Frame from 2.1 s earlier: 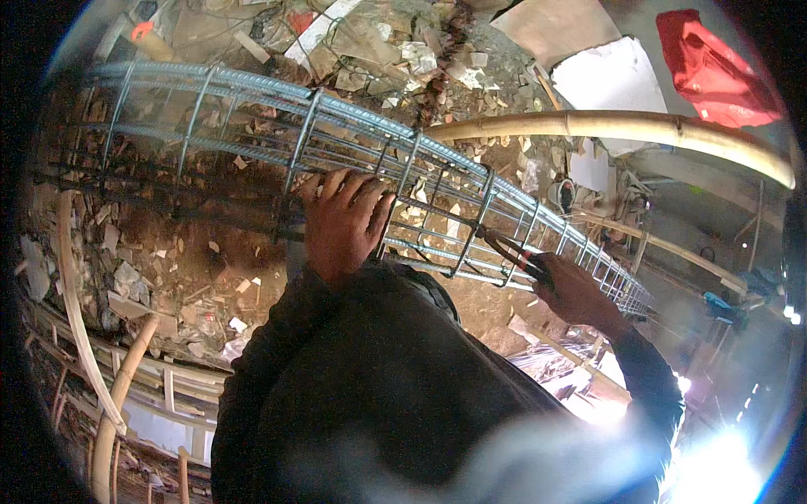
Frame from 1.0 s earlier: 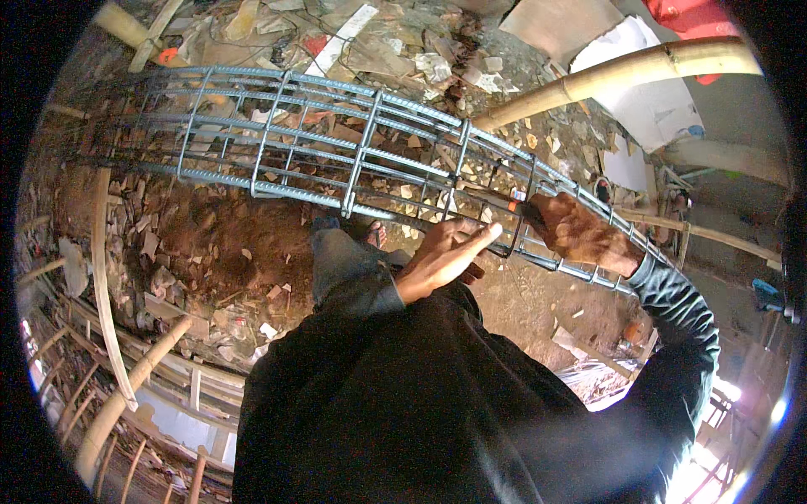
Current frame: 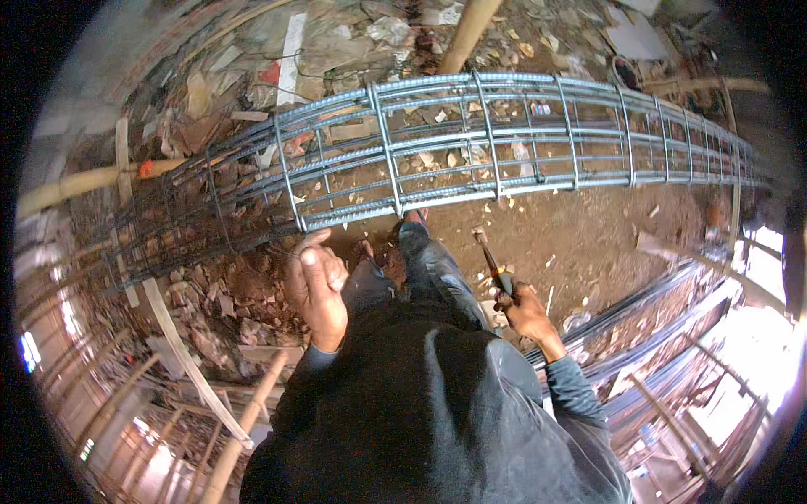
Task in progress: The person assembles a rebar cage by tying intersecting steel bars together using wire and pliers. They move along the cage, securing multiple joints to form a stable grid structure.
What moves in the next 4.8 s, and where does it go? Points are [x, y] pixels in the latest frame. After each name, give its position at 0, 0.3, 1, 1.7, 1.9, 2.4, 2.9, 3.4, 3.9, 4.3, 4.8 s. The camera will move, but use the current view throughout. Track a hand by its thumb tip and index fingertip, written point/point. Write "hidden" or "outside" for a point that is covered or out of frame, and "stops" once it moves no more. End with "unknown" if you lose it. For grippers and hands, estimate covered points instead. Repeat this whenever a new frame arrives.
pliers with black and orange handles: [493, 267] [477, 314] [457, 256] [481, 256] [477, 253] [459, 267] [446, 302] [270, 325] [241, 337] [220, 360] [190, 331]
small bundle of dark tie wire: hidden hidden [400, 230] [418, 195] [426, 205] hidden hidden hidden hidden hidden hidden
left hand: [307, 251]/[325, 234] [347, 283]/[347, 281] [389, 234]/[382, 233] [414, 190]/[413, 187] [419, 205]/[417, 202] [381, 260]/[378, 256] [310, 265]/[304, 264] [299, 304]/[292, 300] [265, 331]/[269, 327] [222, 342]/[229, 339] [140, 310]/[136, 316]
right hand: [498, 295]/[499, 290] [466, 325]/[466, 324] [434, 256]/[430, 262] [462, 261]/[465, 264] [454, 258]/[455, 263] [437, 262]/[435, 266] [436, 287]/[443, 290] [307, 294]/[308, 279] [271, 304]/[277, 298] [246, 333]/[245, 327] [217, 308]/[212, 307]

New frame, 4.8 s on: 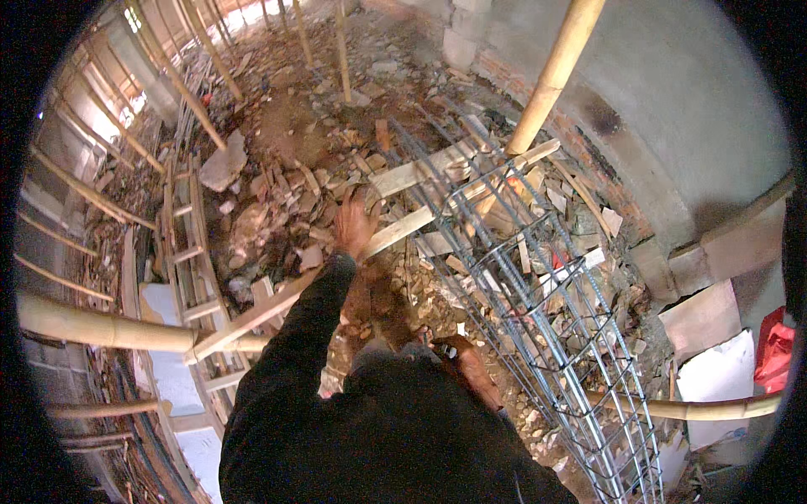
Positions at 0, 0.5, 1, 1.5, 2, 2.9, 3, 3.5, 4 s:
pliers with black and orange handles: [441, 350] [467, 329] [430, 309] [438, 286] [540, 348] [507, 301] [505, 291] stops
short flat wooden plank: [422, 168] [433, 164] [318, 168] [466, 127] [450, 127] [449, 132] [449, 132] [467, 125] [417, 76]
left hand: [379, 202]/[364, 187] [405, 188]/[389, 167] [311, 218]/[297, 211] [434, 151]/[421, 139] [418, 157]/[403, 131] [408, 231]/[407, 243] [409, 233]/[414, 243] [467, 153]/[466, 122] [412, 91]/[413, 81]
right hand: [440, 353]/[437, 343] [464, 324]/[466, 317] [426, 304]/[426, 292] [428, 274]/[436, 264] [561, 302]/[555, 307] [446, 268]/[463, 257] [425, 259]/[436, 248] [421, 250]/[430, 245] [467, 243]/[476, 241]

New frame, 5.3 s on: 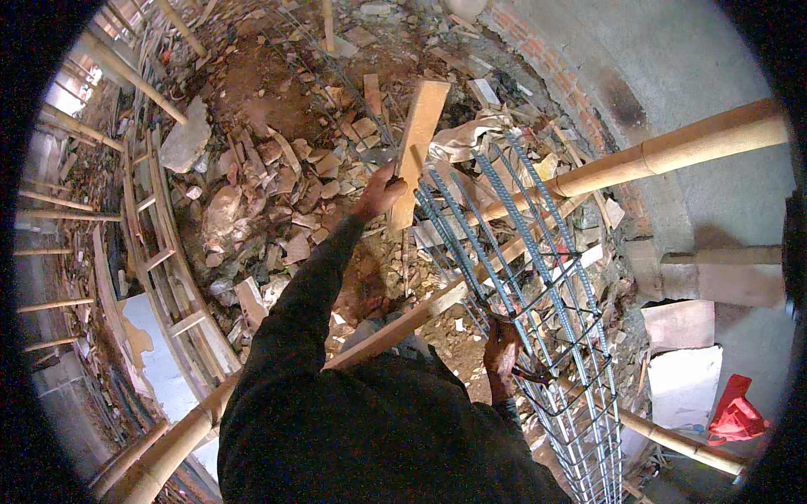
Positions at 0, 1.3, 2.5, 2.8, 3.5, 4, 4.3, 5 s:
short flat wooden plank: [416, 151] [415, 150] [424, 155] [425, 155] [425, 143] [464, 173] [500, 201] [504, 223]
left hand: [405, 183]/[409, 163] [408, 167]/[404, 159] [413, 185]/[410, 175] [410, 186]/[408, 176] [411, 177]/[405, 167] [471, 163]/[462, 151] [520, 199]/[499, 183] [524, 203]/[506, 178]

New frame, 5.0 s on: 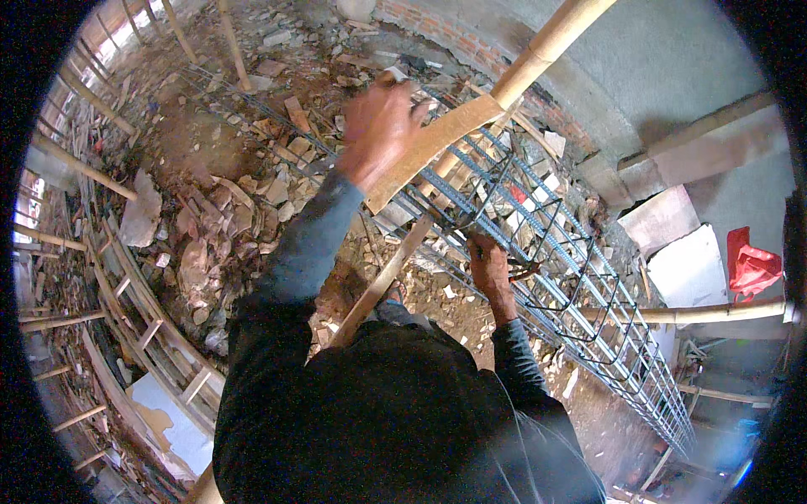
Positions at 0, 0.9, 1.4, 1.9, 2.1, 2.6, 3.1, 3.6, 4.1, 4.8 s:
small bundle of dark tie wire: hidden [425, 265] [440, 292] [403, 244] [409, 230] [430, 223] [443, 222] [455, 225] [456, 225] [439, 241]
left hand: [433, 108]/[413, 98] [411, 225]/[438, 245] [418, 261]/[443, 271] [411, 234]/[417, 235] [406, 222]/[418, 226] [442, 219]/[443, 222] [448, 221]/[448, 222] [456, 214]/[455, 224] [452, 215]/[450, 224] [437, 235]/[443, 232]
right hand: [469, 244]/[470, 236] [466, 243]/[471, 234] [460, 246]/[464, 234] [457, 246]/[461, 230] [459, 244]/[463, 231] [470, 240]/[472, 232] [469, 243]/[474, 235] [471, 225]/[479, 218] [462, 228]/[467, 229] [455, 236]/[451, 238]

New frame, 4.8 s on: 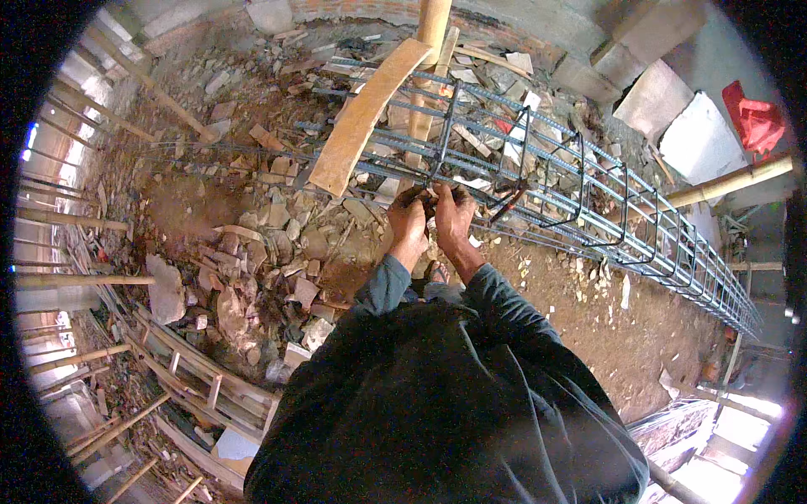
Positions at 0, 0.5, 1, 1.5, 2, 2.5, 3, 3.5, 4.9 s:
pliers with black and orange handles: [507, 199] [507, 199] [507, 199] [507, 199] [507, 199] [507, 199] [507, 199] [507, 199] [449, 243]
left hand: [423, 192]/[428, 187] [428, 192]/[432, 191] [468, 195]/[451, 185] [469, 194]/[447, 175] [488, 196]/[466, 176] [411, 178]/[407, 179] [416, 174]/[415, 177] [410, 177]/[398, 174] [409, 172]/[392, 167]
right hand: [441, 185]/[439, 189] [436, 195]/[430, 190] [470, 202]/[468, 190] [453, 189]/[460, 174] [468, 201]/[475, 189] [454, 188]/[456, 188] [436, 188]/[432, 194] [459, 223]/[457, 233] [453, 267]/[456, 243]

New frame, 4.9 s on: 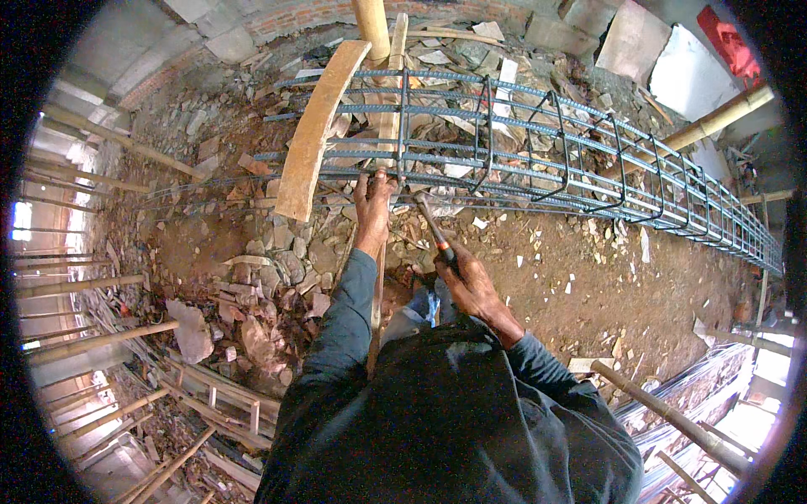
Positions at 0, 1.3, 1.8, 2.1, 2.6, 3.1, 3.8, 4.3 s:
pliers with black and orange handles: [438, 237] [414, 223] [418, 226] [426, 227] [424, 228] [412, 239] [408, 248] [416, 251]
left hand: [382, 173]/[367, 171] [381, 172]/[369, 173] [380, 174]/[367, 173] [380, 175]/[367, 175] [383, 177]/[367, 176] [374, 193]/[382, 194] [423, 201]/[421, 225] [417, 197]/[421, 220]
right hand: [442, 263]/[442, 237] [418, 240]/[419, 227] [411, 262]/[419, 241] [427, 257]/[437, 243] [419, 249]/[426, 245] [415, 254]/[413, 249] [412, 285]/[423, 252] [431, 256]/[434, 246]

